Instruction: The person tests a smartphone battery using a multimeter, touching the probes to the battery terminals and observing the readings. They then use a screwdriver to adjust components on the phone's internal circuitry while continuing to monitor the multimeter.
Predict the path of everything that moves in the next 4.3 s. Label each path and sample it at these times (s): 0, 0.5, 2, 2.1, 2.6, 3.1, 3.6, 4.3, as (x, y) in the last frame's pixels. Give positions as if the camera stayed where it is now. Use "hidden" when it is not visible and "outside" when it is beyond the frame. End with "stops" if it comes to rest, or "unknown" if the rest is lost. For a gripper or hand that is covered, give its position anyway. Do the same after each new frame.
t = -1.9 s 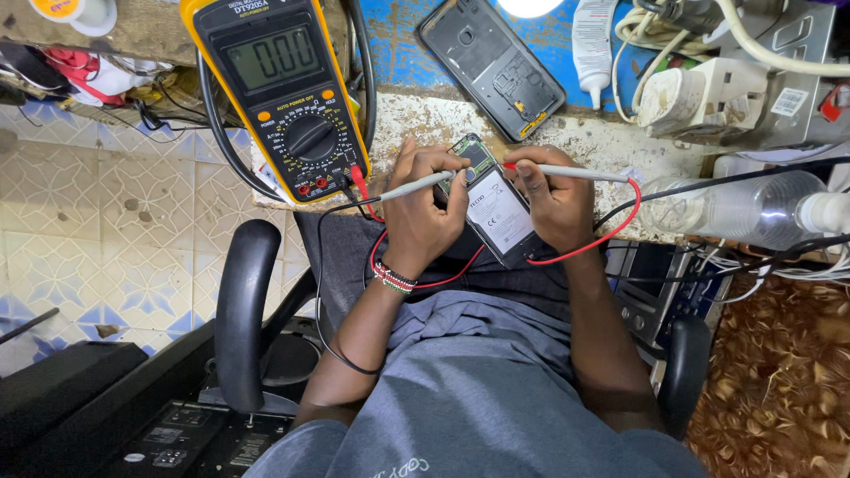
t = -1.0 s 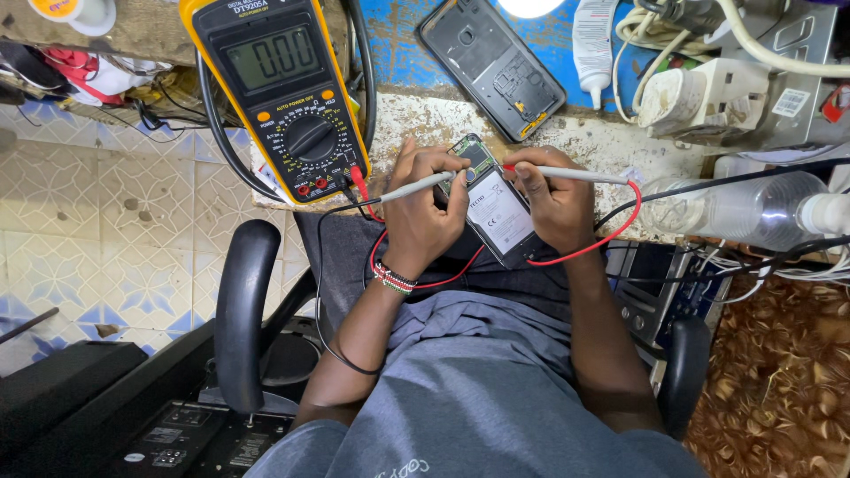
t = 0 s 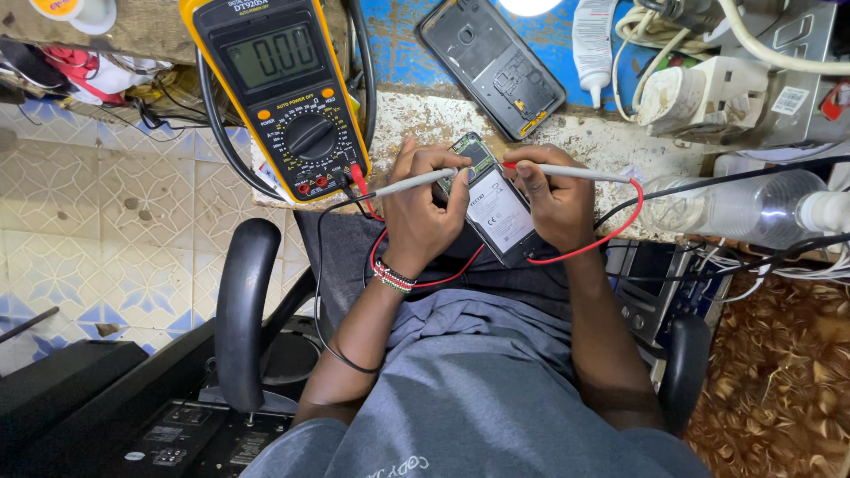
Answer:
grey multimeter probe with black lead: (413, 182) (419, 181) (426, 185) stops

